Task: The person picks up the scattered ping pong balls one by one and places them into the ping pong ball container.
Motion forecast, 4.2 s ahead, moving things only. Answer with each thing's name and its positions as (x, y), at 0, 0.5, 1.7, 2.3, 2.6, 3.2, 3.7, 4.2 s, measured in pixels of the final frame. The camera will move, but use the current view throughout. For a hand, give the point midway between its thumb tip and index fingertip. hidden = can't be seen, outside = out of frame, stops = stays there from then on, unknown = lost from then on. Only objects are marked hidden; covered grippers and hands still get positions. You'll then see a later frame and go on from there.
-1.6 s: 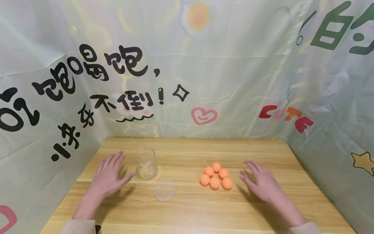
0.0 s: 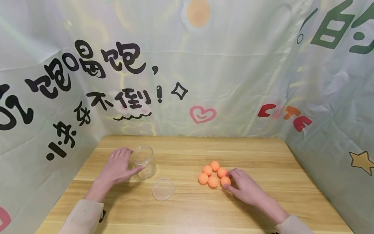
orange ping pong ball: (226, 182) (225, 183) (226, 181) (224, 176) (222, 173) (212, 168) (206, 163) (200, 159)
right hand: (228, 182) (228, 183) (228, 182) (227, 176) (225, 172) (214, 169) (209, 164) (203, 160)

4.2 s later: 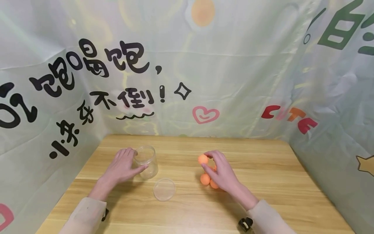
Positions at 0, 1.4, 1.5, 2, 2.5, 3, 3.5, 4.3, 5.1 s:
orange ping pong ball: (203, 160) (182, 152) (180, 151) (174, 150) (166, 148) (156, 149) (149, 152) (145, 170) (145, 170)
right hand: (206, 161) (184, 152) (183, 152) (177, 150) (169, 148) (159, 149) (152, 151) (152, 152) (160, 147)

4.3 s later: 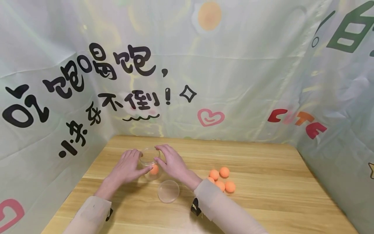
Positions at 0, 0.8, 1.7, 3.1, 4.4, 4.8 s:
right hand: (157, 153) (164, 149) (190, 145) (230, 166) (232, 188) (232, 188)

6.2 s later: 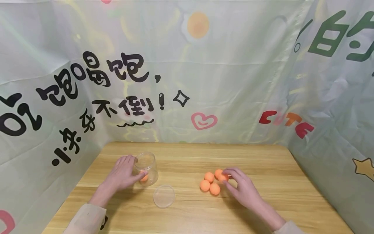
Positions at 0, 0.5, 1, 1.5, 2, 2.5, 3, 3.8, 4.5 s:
orange ping pong ball: (223, 178) (216, 173) (209, 171) (203, 169) (196, 166) (189, 164) (183, 162) (172, 160) (162, 160)
right hand: (226, 179) (219, 175) (213, 173) (206, 171) (198, 167) (192, 166) (185, 164) (173, 161) (164, 160)

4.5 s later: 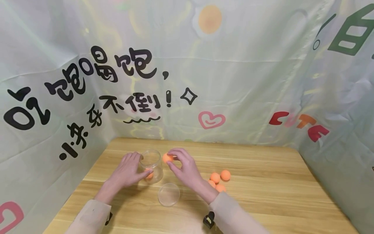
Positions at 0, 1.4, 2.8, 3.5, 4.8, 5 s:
orange ping pong ball: (168, 159) (156, 156) (158, 170) stops
right hand: (170, 159) (158, 156) (158, 157) (167, 155) (199, 151) (205, 152)

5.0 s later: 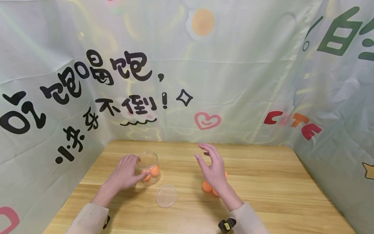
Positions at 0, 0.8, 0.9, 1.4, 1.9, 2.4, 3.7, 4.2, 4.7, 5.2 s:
orange ping pong ball: (225, 175) (225, 175) (225, 175) (225, 175) (225, 175) (221, 175) (223, 173) (223, 170) (221, 167) (219, 164)
right hand: (200, 152) (219, 158) (221, 159) (226, 164) (227, 169) (224, 172) (225, 174) (225, 171) (225, 167) (221, 165)

